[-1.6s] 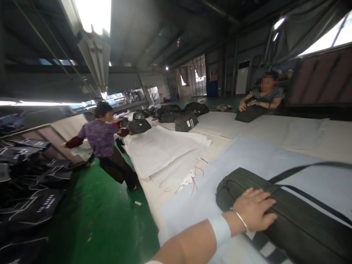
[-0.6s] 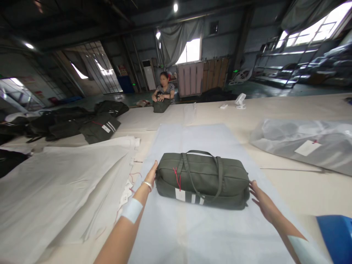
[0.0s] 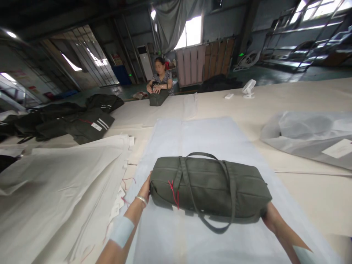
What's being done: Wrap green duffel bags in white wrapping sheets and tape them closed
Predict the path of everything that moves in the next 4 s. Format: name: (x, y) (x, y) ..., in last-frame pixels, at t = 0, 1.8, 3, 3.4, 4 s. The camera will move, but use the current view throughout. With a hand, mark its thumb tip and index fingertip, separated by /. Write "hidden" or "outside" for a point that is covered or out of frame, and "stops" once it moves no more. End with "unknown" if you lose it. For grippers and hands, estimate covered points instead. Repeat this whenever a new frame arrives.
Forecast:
green duffel bag with white stripes: (209, 188) (210, 161) (200, 162) stops
white translucent wrapping sheet: (206, 227) (206, 227) (185, 218) (180, 262) (201, 236)
left hand: (151, 171)/(156, 172) (157, 158)/(159, 159) outside outside outside
right hand: (257, 190)/(250, 189) (246, 166)/(241, 165) unknown

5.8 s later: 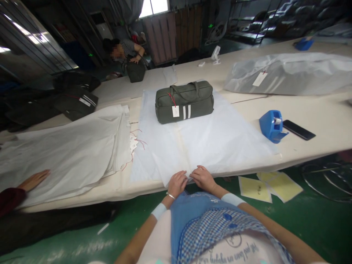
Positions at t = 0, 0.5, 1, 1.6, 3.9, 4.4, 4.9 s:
green duffel bag with white stripes: (184, 103) (184, 103) (184, 103) (184, 103) (207, 113) (218, 131) (219, 125)
white translucent wrapping sheet: (195, 139) (194, 136) (204, 126) (214, 79) (203, 107) (219, 120) (218, 120)
left hand: (186, 180)/(187, 179) (185, 172)/(188, 169) (184, 155)/(186, 151) (167, 78)/(167, 78) (174, 97)/(171, 103) (182, 110)/(179, 117) unknown
right hand: (194, 177)/(189, 176) (205, 168)/(197, 164) (257, 151)/(246, 141) (255, 66)/(249, 58) (206, 124)/(206, 123) (236, 140)/(233, 144) (220, 95)/(215, 92)

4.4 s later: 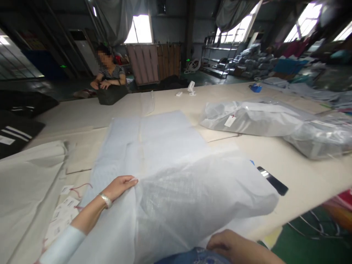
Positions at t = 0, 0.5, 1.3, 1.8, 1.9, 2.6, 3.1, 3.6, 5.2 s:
green duffel bag with white stripes: (190, 213) (190, 206) (188, 201) (182, 206) (182, 207) (175, 216) (175, 216) (175, 216) (166, 188)
white translucent wrapping sheet: (190, 202) (188, 204) (175, 195) (166, 202) (167, 206) (157, 221) (166, 211) (174, 204) (152, 176)
right hand: (213, 255)/(209, 263) (189, 165)/(184, 154) (157, 164)/(158, 166) (139, 177)/(144, 177) (140, 177)/(144, 177) (138, 178)/(143, 176) (141, 176)/(144, 175) (146, 178)/(145, 179) (148, 144)/(147, 141)

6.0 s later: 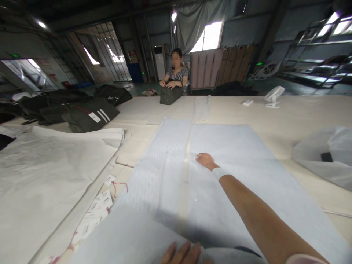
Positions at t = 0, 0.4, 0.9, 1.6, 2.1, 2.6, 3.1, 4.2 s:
white translucent wrapping sheet: (209, 235) outside hidden hidden hidden hidden hidden hidden
right hand: (197, 158)/(197, 158) (199, 153)/(198, 153) (213, 215)/(210, 204) unknown

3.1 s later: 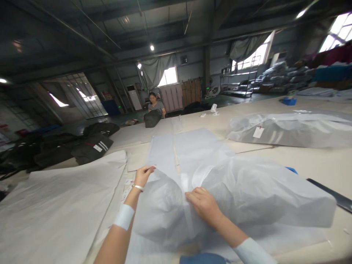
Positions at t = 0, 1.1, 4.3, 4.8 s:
left hand: (154, 168)/(155, 168) (189, 206)/(192, 192) unknown
right hand: (190, 198)/(187, 199) (200, 194)/(196, 193) (311, 188)/(315, 193) (323, 191)/(321, 194)

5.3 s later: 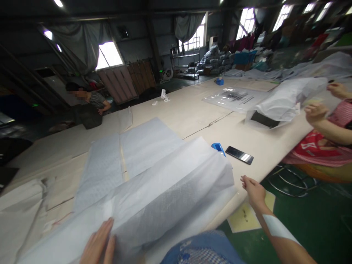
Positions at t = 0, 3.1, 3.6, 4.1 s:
white translucent wrapping sheet: (154, 199) (150, 202) (140, 214) (126, 226)
piece of clear tape: (241, 177) (171, 183) stops
piece of clear tape: hidden (238, 186) (161, 206) (129, 207)
left hand: (114, 240)/(113, 220) (114, 238)/(113, 220) (111, 240)/(110, 223) (108, 243)/(107, 226)
right hand: (242, 172)/(240, 176) (239, 182)/(242, 186) (159, 212)/(160, 208) (128, 213)/(135, 219)

